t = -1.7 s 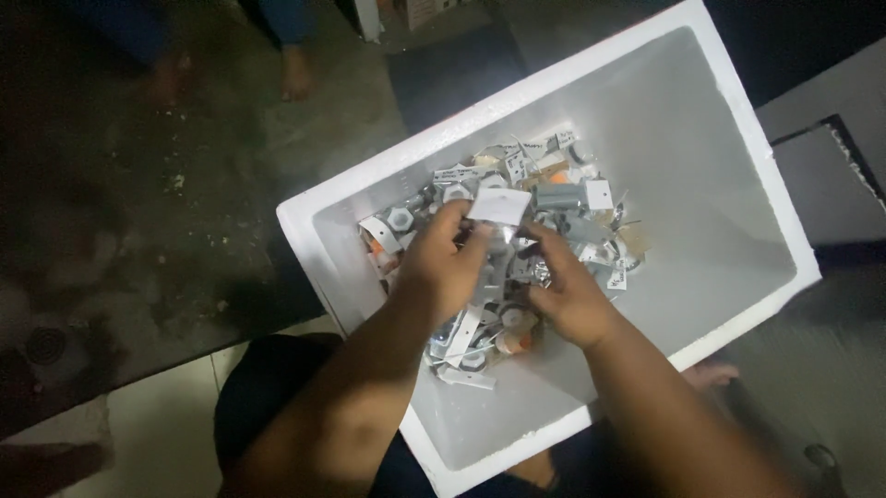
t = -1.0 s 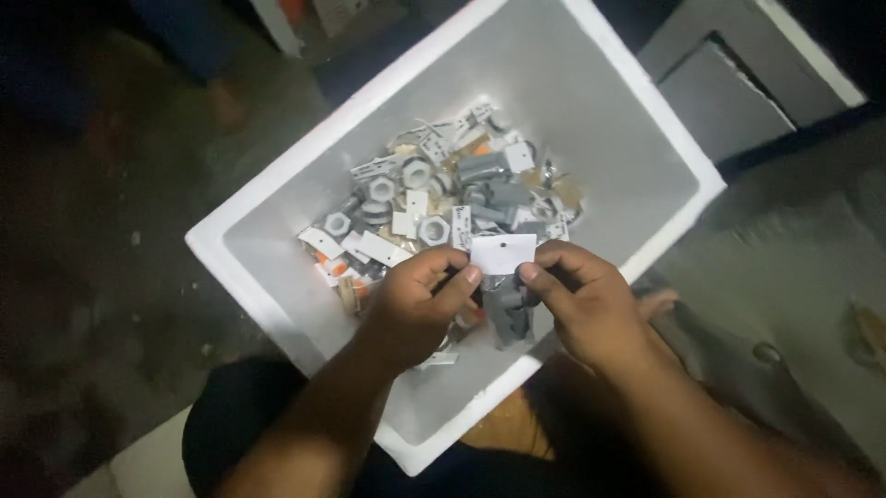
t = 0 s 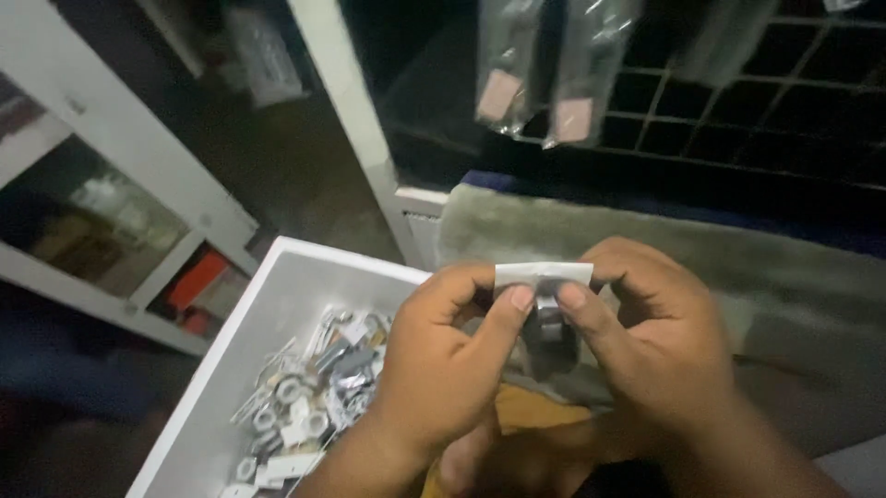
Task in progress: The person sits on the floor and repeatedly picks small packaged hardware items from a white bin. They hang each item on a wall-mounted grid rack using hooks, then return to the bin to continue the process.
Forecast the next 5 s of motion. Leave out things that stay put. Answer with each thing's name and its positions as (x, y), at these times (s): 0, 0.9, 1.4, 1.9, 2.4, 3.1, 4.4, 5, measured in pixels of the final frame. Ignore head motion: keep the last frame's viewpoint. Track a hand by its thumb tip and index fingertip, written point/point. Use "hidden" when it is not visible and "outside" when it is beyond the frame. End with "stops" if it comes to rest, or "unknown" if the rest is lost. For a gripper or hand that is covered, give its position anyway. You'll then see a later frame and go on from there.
bagged gray fittings with white header card: (548, 318) (466, 42) (484, 39) (506, 24) (520, 10) hidden hidden hidden
left hand: (518, 290)/(526, 286) outside outside (492, 27)/outside (509, 101)/(500, 13) (332, 403)/(344, 378) (292, 444)/(284, 446) (288, 445)/(287, 454)
right hand: (562, 288)/(565, 299) outside outside outside (547, 73)/(567, 38) (383, 386)/(376, 378) (383, 400)/(365, 389) (370, 390)/(365, 368)

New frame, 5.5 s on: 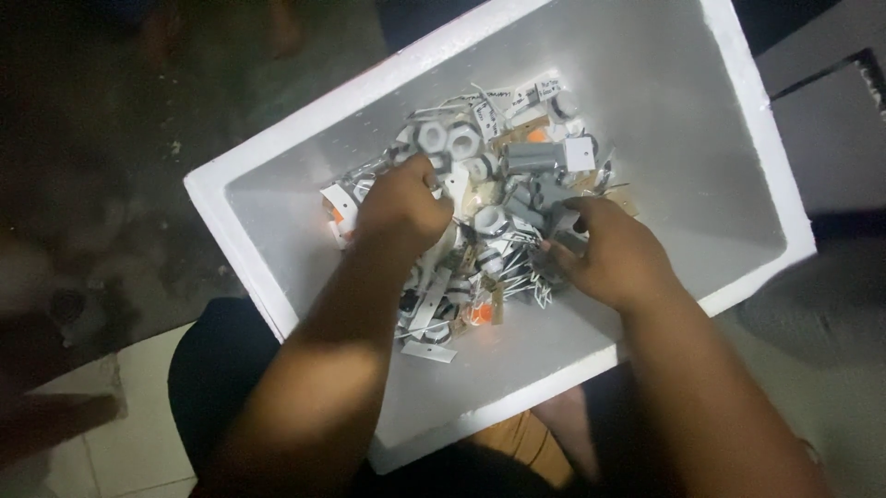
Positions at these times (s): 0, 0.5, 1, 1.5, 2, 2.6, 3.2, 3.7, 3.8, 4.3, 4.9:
bagged gray fittings with white card and pink sticker: hidden (523, 204) (544, 194) (554, 237) (582, 240) (576, 249) (629, 318) outside outside hidden hidden
left hand: (449, 202)/(435, 188) (520, 215)/(511, 187) (538, 213)/(528, 197) (542, 228)/(543, 215) (560, 287)/(558, 232) (571, 266)/(560, 229) (632, 372)/(619, 285) outside unknown
right hand: (554, 243)/(569, 202) (549, 234)/(568, 212) (532, 254)/(552, 225) (608, 194)/(606, 199) (651, 195)/(641, 210) (618, 209)/(622, 218) (673, 296)/(666, 295) outside outside unknown

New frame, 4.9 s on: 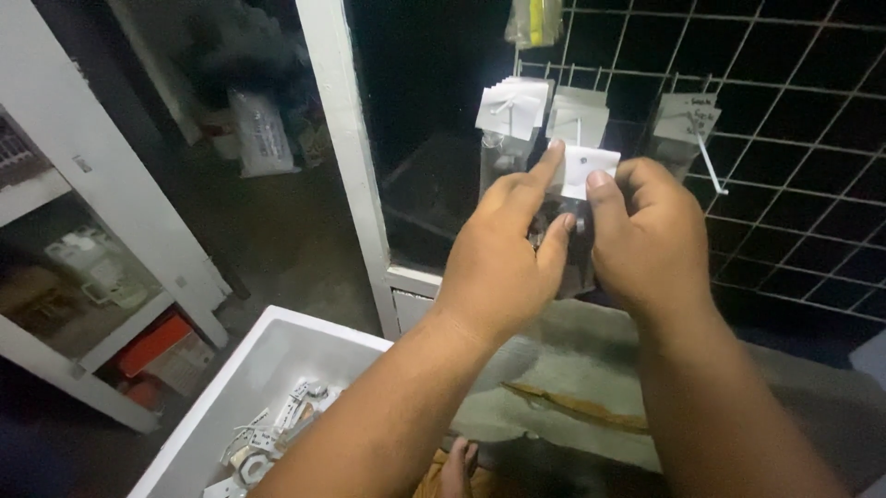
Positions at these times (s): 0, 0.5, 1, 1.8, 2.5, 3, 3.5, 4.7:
bagged gray fittings with white card and pink sticker: (581, 219) (579, 218) (573, 184) stops
left hand: (568, 221)/(558, 143) (564, 199)/(554, 152) (558, 226)/(553, 165) (521, 202)/(506, 140) (493, 307)/(486, 263) (345, 475)/(356, 451) outside outside
right hand: (599, 177)/(589, 196) (595, 177)/(584, 196) (596, 142)/(595, 156) (572, 184)/(598, 181) (562, 274)/(590, 277) (413, 446)/(426, 434) (352, 468)/(358, 450) (336, 491)/(350, 471)

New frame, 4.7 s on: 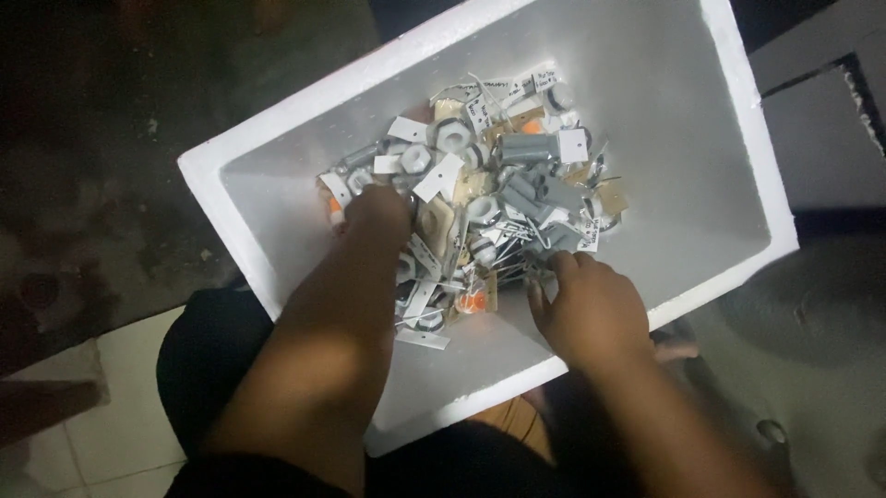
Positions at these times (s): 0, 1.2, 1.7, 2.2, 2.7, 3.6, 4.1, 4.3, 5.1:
bagged gray fittings with white header card: hidden (537, 253) (579, 258) (648, 291) (783, 441) outside hidden hidden hidden
left hand: (401, 211)/(395, 221) (522, 220)/(526, 232) (576, 253)/(568, 230) (721, 346)/(687, 310) outside outside unknown
right hand: (533, 286)/(554, 269) (568, 271)/(585, 259) (569, 269)/(592, 255) (616, 351)/(710, 303) outside outside unknown

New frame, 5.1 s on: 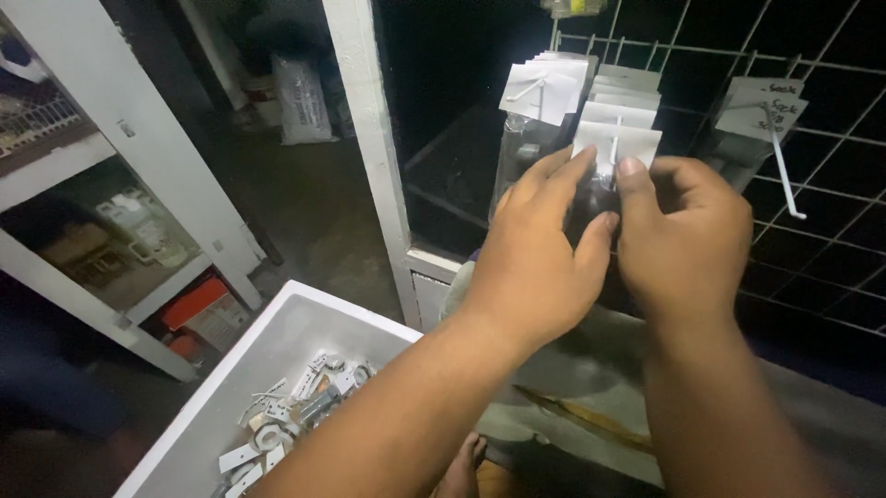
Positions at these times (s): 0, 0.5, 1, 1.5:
left hand: (607, 219)/(590, 151) (588, 235)/(580, 158) (564, 320)/(562, 257) (461, 446)/(474, 418)
right hand: (632, 164)/(622, 173) (628, 164)/(642, 153) (617, 268)/(651, 242) (490, 422)/(494, 417)

